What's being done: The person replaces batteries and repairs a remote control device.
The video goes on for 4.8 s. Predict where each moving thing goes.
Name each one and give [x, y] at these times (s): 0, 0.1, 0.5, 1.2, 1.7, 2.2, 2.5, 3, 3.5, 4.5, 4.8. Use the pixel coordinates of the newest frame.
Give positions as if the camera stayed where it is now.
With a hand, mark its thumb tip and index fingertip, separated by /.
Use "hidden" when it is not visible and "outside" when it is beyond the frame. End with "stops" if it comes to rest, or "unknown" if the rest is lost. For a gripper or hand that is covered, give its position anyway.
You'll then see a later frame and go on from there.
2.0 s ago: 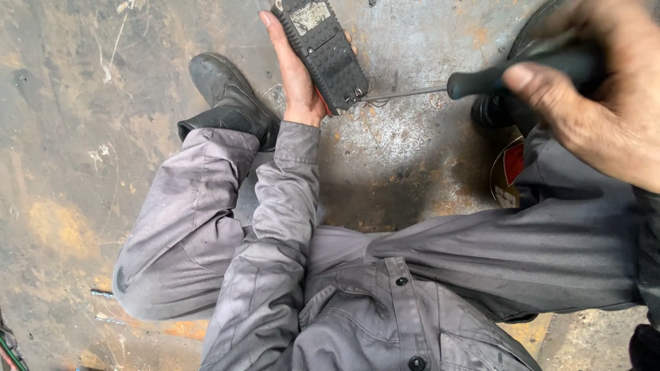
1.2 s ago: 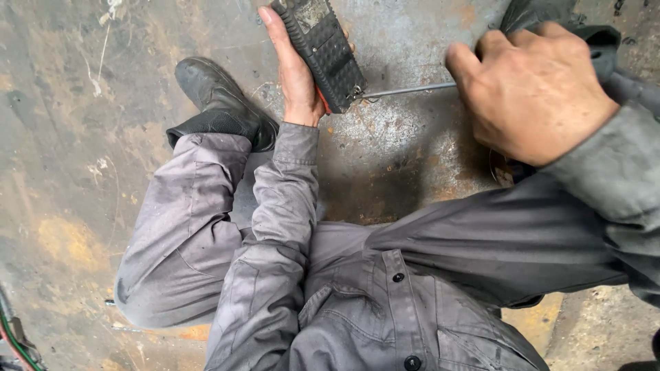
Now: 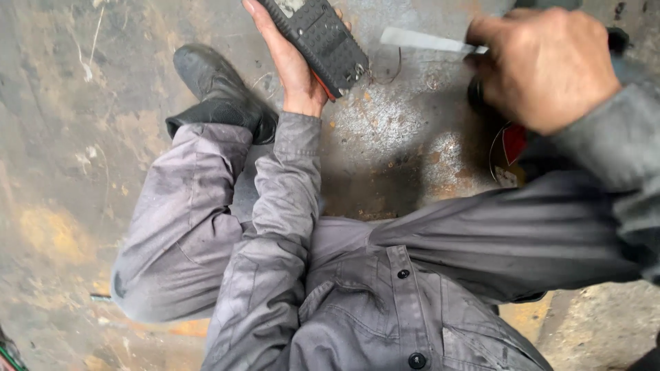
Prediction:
black and orange remote control: [316, 37] [312, 34] [294, 26] [280, 1] outside [291, 15] [276, 20] [285, 19] [276, 13] [314, 8] [317, 7]
screwdriver with black and blue handle: [476, 48] [479, 24] [439, 62] hidden hidden [435, 151] stops
black battery cover with wire loop: [335, 56] [335, 53] [322, 50] [309, 21] [310, 14] [317, 39] [310, 42] [315, 42] [305, 21] [350, 32] [357, 19]
left hand: [246, 12]/[310, 4] [248, 15]/outside [223, 23]/outside [204, 4]/outside [203, 7]/outside outside [223, 4]/outside outside [207, 21]/outside [253, 13]/outside [269, 17]/outside
right hand: [480, 62]/[479, 44] [478, 45]/[485, 29] [441, 81]/[449, 68] [298, 49]/outside [294, 51]/outside [320, 26]/outside [357, 66]/[358, 44] [355, 72]/[359, 59] [347, 60]/[352, 54] [346, 76]/outside [356, 62]/outside

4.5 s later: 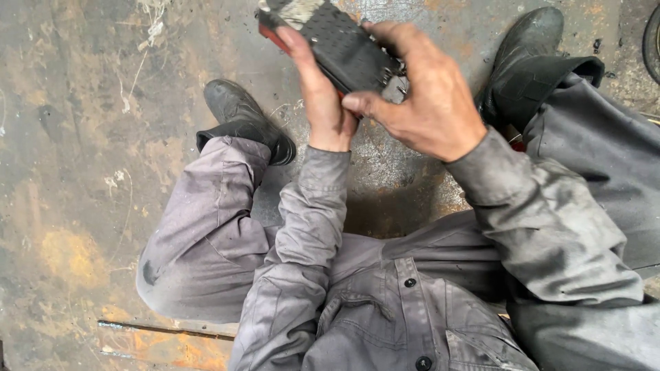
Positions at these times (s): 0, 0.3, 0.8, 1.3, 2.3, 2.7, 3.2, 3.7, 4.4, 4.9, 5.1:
black and orange remote control: [328, 43] [330, 43] [331, 31] [331, 40] [298, 54] [286, 46] [301, 46] [322, 46] [326, 28] [318, 46] [302, 44]
black battery cover with wire loop: [359, 62] [365, 50] [364, 51] [360, 62] [430, 76] [443, 79] [436, 83] [422, 108] stops
red and silver AA battery: hidden hidden hidden hidden [305, 60] [288, 57] [300, 53] [331, 65] [340, 71] [378, 34] [404, 22]
red and silver AA battery: hidden hidden hidden hidden [298, 70] [281, 68] [293, 64] [322, 74] [322, 79] [322, 83] [308, 81]
left hand: [279, 45]/[333, 17] [291, 49]/[338, 18] [289, 58]/[343, 18] [277, 77]/outside [235, 43]/[310, 18] [211, 35]/[294, 15] [230, 26]/[312, 26] [254, 41]/[338, 4] [278, 55]/[337, 11] [252, 50]/outside [236, 52]/outside
right hand: [355, 96]/[380, 33] [364, 85]/[388, 34] [359, 93]/[394, 40] [356, 109]/[383, 49] unknown

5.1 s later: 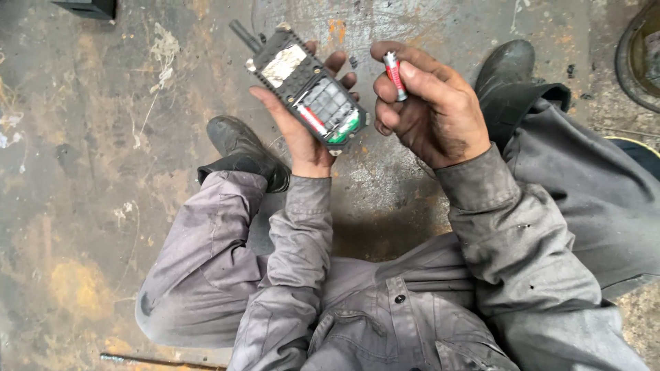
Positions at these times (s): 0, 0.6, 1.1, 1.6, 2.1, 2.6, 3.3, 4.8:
black and orange remote control: [307, 89] [302, 89] [296, 91] [308, 86] [375, 77] [387, 68] [380, 66] [315, 95]
red and silver AA battery: [395, 76] [399, 69] [417, 70] [379, 110] [249, 176] [192, 241] [215, 208] hidden
red and silver AA battery: [312, 120] [306, 118] [300, 119] [313, 115] [374, 104] [393, 96] [383, 92] [316, 114]
left hand: [250, 96]/[311, 47] [246, 95]/[306, 47] [240, 96]/[301, 47] [249, 89]/[319, 44] [339, 90]/[355, 68] [344, 76]/[381, 55] [333, 67]/[385, 44] [273, 100]/[318, 62]
right hand: [409, 67]/[378, 50] [410, 66]/[392, 47] [440, 46]/[403, 85] [383, 106]/[376, 85] [242, 172]/[238, 137] [191, 246]/[188, 234] [212, 212]/[214, 203] [230, 230]/[216, 222]

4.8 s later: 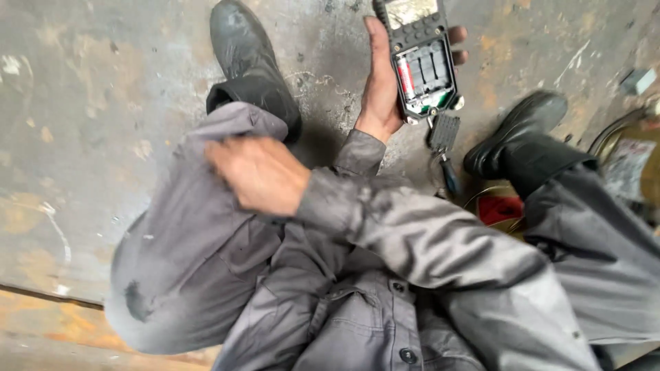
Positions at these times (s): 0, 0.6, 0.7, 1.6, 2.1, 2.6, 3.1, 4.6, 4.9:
black and orange remote control: [419, 54] [418, 35] [421, 31] [458, 39] [469, 37] [467, 41] [463, 37] [456, 13] [452, 15]
red and silver AA battery: hidden hidden hidden [551, 34] [535, 34] [520, 34] [582, 18] [491, 82] [489, 83]
red and silver AA battery: [405, 77] [402, 62] [404, 52] [438, 65] [447, 69] [448, 72] [439, 70] [458, 65] [454, 64]
left hand: [368, 30]/[442, 15] [357, 5]/outside outside outside outside outside/[484, 1] outside/[489, 10] outside [407, 1]/outside
right hand: [233, 173]/[218, 155] [366, 139]/[358, 124] [461, 80]/[458, 66] [513, 41]/[529, 22] [478, 49]/[520, 26] [471, 51]/[504, 28] [580, 23]/[587, 3] [455, 84]/[471, 70] [452, 81]/[465, 71]

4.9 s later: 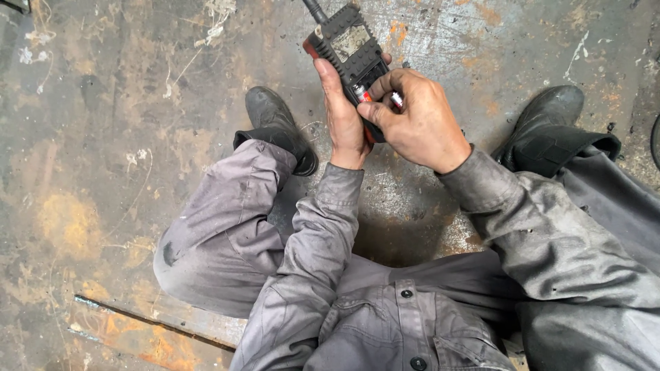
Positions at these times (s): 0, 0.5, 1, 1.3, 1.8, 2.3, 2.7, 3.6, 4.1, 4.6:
black and orange remote control: [356, 66] [352, 74] [306, 72] [237, 110] [367, 94] [323, 83] [312, 93] [317, 89] [313, 95] [306, 108]
red and silver AA battery: [396, 101] [423, 96] [450, 91] [368, 131] [276, 181] hidden hidden hidden hidden hidden
red and silver AA battery: [363, 96] [381, 81] [438, 50] [349, 106] [260, 179] [255, 183] [249, 199] hidden hidden hidden
left hand: [314, 69]/[363, 50] [303, 69]/[356, 44] [245, 66]/[312, 33] [173, 127]/[197, 79] [325, 99]/[328, 73] [283, 102]/[305, 56] [256, 100]/[305, 42] [273, 105]/[307, 68] [270, 111]/[307, 71] [255, 113]/[303, 73]
right hand: [363, 107]/[377, 98] [381, 86]/[382, 77] [443, 51]/[439, 35] [354, 103]/[353, 99] [259, 183]/[258, 175] [256, 186]/[254, 179] [248, 200]/[246, 191] [235, 215]/[238, 211] [237, 210]/[238, 203] [244, 205]/[248, 199]

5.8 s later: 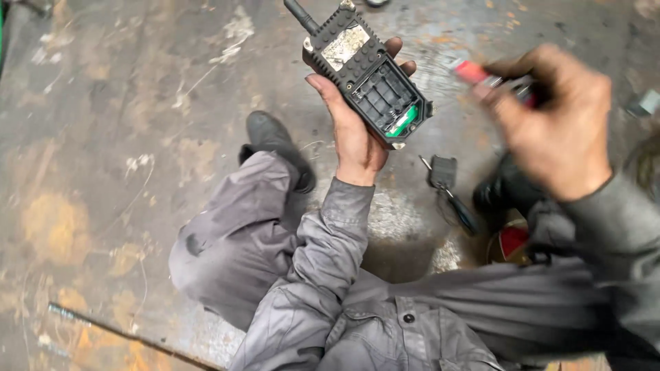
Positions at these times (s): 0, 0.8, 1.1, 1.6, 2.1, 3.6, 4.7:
black and orange remote control: [367, 77] [431, 101] [437, 111] [435, 112] [440, 107] [442, 96] [457, 107]
red and silver AA battery: [526, 95] hidden hidden hidden hidden [528, 120] [491, 121]
red and silver AA battery: [476, 74] [431, 134] [436, 134] [428, 136] [435, 127] [431, 127] [446, 138]
left hand: [309, 81]/[369, 41] [375, 93]/[427, 70] [391, 99]/[445, 78] [391, 99]/[442, 79] [400, 89]/[450, 81] [406, 86]/[461, 68] [418, 93]/[476, 91]
right hand: [481, 87]/[498, 73] [442, 156]/[452, 138] [439, 151]/[457, 143] [442, 159]/[448, 152] [443, 144]/[448, 138] [534, 124]/[516, 95] [476, 125]/[496, 103]

